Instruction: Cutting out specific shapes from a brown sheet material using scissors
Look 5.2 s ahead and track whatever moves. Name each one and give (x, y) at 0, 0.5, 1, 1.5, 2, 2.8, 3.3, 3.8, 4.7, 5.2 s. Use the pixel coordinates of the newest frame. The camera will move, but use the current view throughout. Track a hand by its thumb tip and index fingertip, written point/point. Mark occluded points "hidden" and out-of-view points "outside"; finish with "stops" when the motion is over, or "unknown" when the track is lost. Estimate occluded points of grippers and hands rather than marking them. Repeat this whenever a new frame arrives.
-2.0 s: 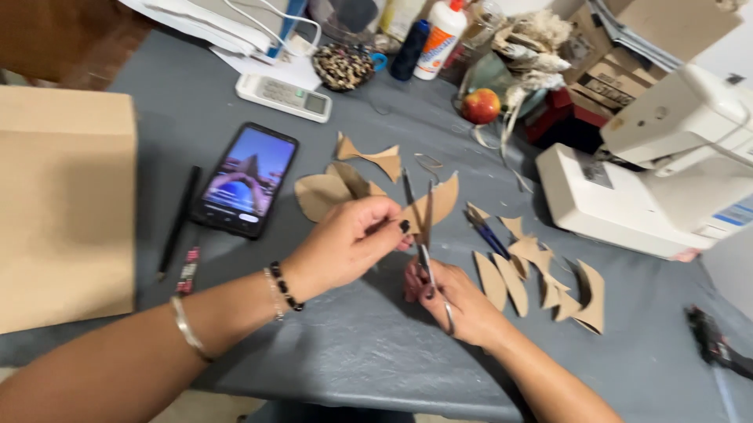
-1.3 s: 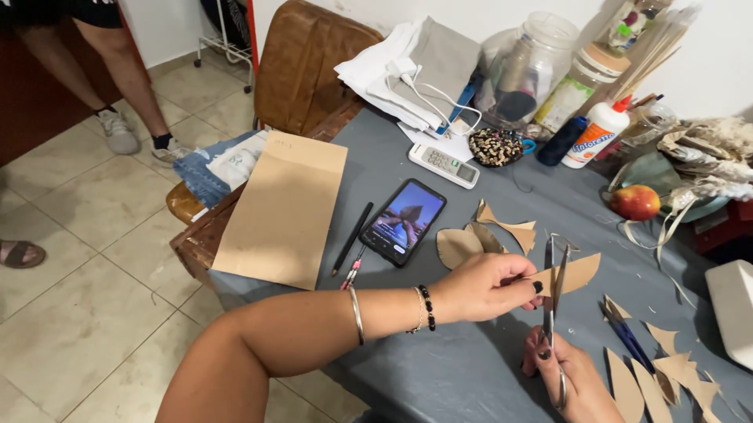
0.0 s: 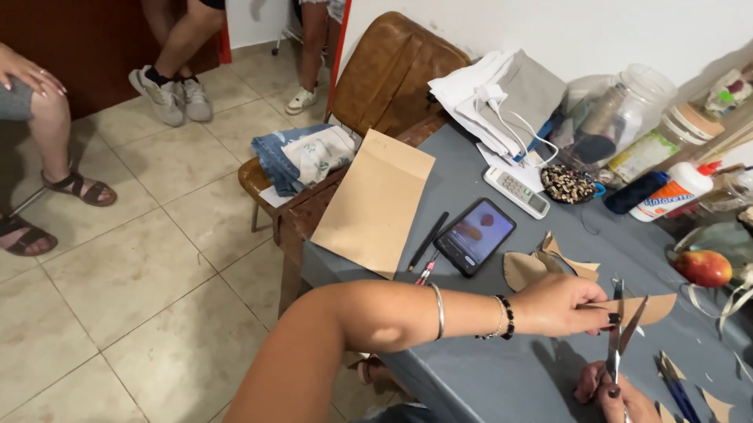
metal scissors: (614, 360) (616, 360) (616, 362) (628, 366) (631, 359) (614, 359) stops
folded brown paper leaf: (633, 311) (634, 315) (633, 320) (644, 324) (632, 314) (634, 323) (635, 332) (631, 315) (638, 324) (639, 321)
left hand: (608, 315)/(602, 321) (603, 323)/(589, 326) (603, 329)/(593, 334) (616, 329)/(592, 331) (605, 323)/(590, 322) (605, 330)/(594, 338) (600, 330)/(589, 337) (607, 325)/(600, 335) (612, 331)/(597, 341) (609, 327)/(597, 335)
right hand: (609, 378)/(587, 391) (603, 399)/(581, 388) (608, 392)/(582, 389) (608, 374)/(597, 395) (624, 396)/(598, 375) (609, 391)/(585, 388) (601, 379)/(585, 386) (616, 390)/(591, 393) (608, 387)/(589, 387) (599, 380)/(589, 394)

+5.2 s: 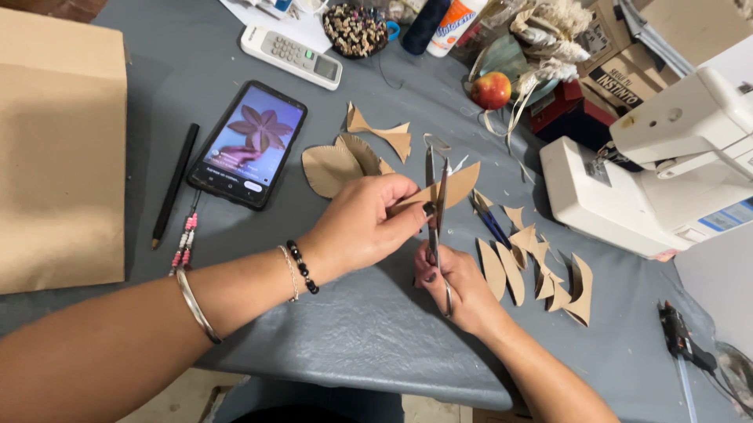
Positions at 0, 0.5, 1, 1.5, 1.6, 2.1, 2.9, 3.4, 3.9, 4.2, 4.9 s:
right hand: (423, 270)/(420, 280) (435, 280)/(430, 287) (426, 276)/(417, 279) (421, 267)/(419, 282) (423, 273)/(421, 282) (427, 275)/(418, 279) (423, 268)/(420, 282) (433, 278)/(425, 285) (431, 274)/(421, 280) (426, 271)/(419, 285) (434, 277)/(426, 283)

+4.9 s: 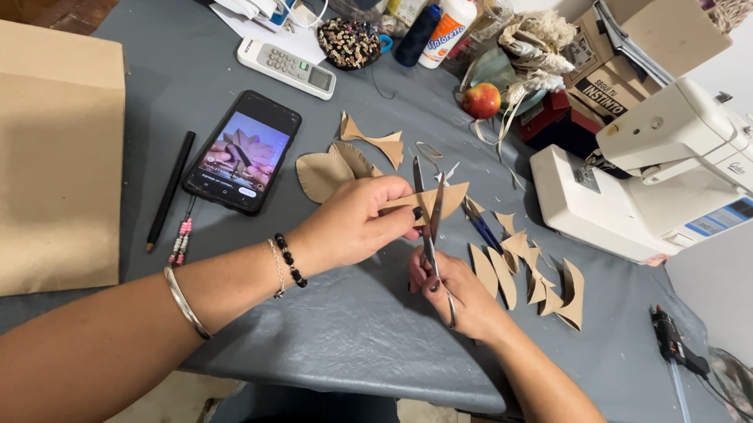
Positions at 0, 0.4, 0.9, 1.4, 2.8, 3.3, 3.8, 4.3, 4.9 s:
metal scissors: (429, 242) (430, 240) (434, 244) (432, 241) (442, 230) (429, 241) stops
folded brown paper leaf: (432, 203) (433, 204) (434, 203) (432, 204) (443, 190) (428, 198) (420, 186) (422, 198) (423, 202)
left hand: (417, 214)/(414, 230) (419, 213)/(417, 228) (418, 216)/(417, 229) (418, 217)/(423, 229) (434, 204)/(426, 200) (427, 213)/(432, 217) (420, 206)/(429, 198) (420, 215)/(424, 210) (428, 215)/(413, 223)
right hand: (426, 278)/(419, 285) (421, 276)/(417, 287) (433, 282)/(426, 288) (423, 274)/(421, 291) (440, 260)/(420, 282) (422, 275)/(414, 281) (434, 282)/(425, 289) (432, 275)/(422, 282) (421, 274)/(413, 277)

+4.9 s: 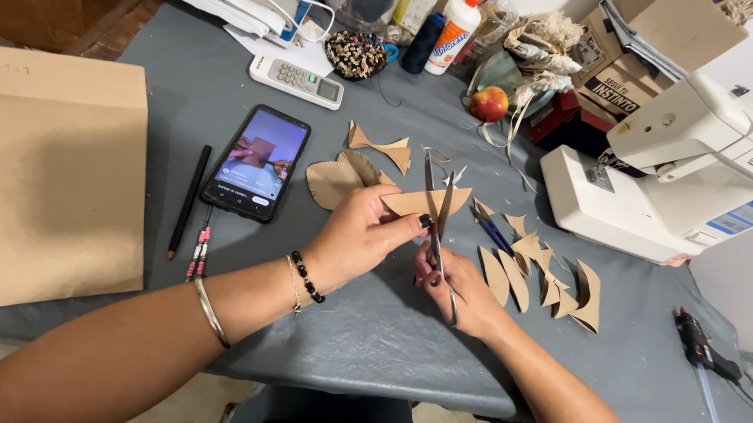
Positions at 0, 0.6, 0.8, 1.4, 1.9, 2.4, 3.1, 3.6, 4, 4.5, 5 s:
folded brown paper leaf: (427, 203) (425, 197) (423, 192) (426, 200) (427, 197) (417, 198) stops
left hand: (433, 216)/(418, 224) (428, 213)/(422, 220) (431, 207)/(429, 210) (442, 207)/(434, 216) (442, 207)/(434, 215) (439, 204)/(442, 199) (427, 205)/(429, 206) (438, 205)/(443, 200) (437, 208)/(442, 202) (438, 200)/(443, 195) (434, 199)/(440, 191)
right hand: (428, 274)/(421, 278) (427, 272)/(421, 281) (432, 277)/(424, 285) (435, 271)/(430, 287) (429, 264)/(421, 283) (427, 277)/(418, 287) (421, 267)/(417, 288) (426, 275)/(420, 288) (424, 271)/(417, 285) (427, 277)/(421, 289) (435, 276)/(427, 292)

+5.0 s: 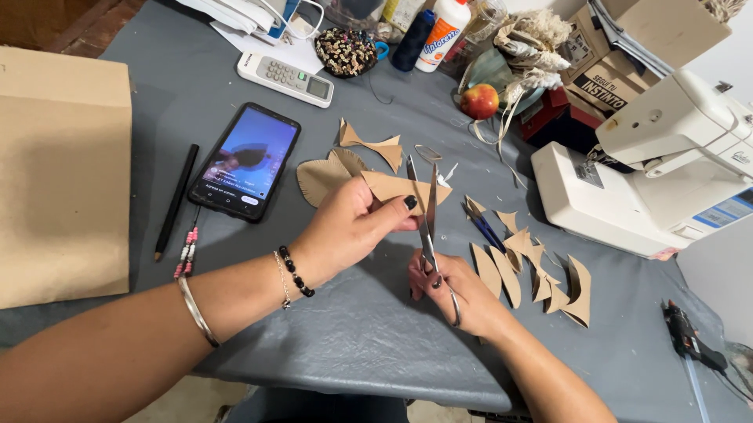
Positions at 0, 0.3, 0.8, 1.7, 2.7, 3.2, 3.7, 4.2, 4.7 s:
left hand: (426, 197)/(431, 189) (428, 203)/(433, 196) (433, 202)/(436, 199) (438, 204)/(442, 212) (434, 208)/(440, 218) (414, 210)/(432, 222) (414, 205)/(426, 198) (416, 209)/(435, 208) (412, 204)/(429, 205)

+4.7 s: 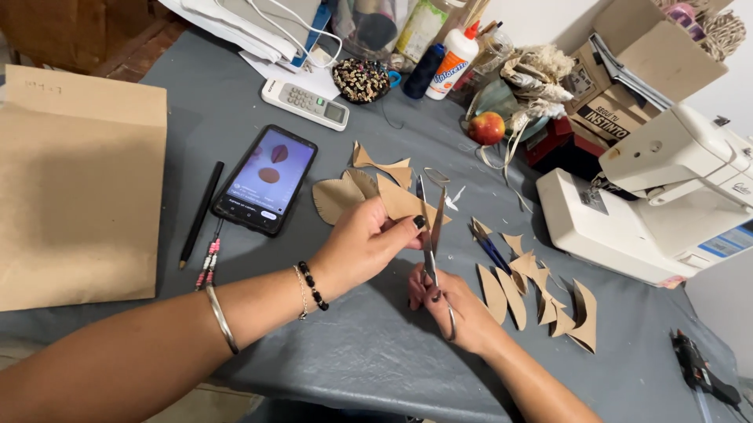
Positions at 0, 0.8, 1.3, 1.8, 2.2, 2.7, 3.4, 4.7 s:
left hand: (419, 220)/(435, 222) (418, 222)/(429, 229) (419, 222)/(433, 228) (422, 224)/(437, 230) (438, 224)/(443, 220) (422, 223)/(438, 228) stops

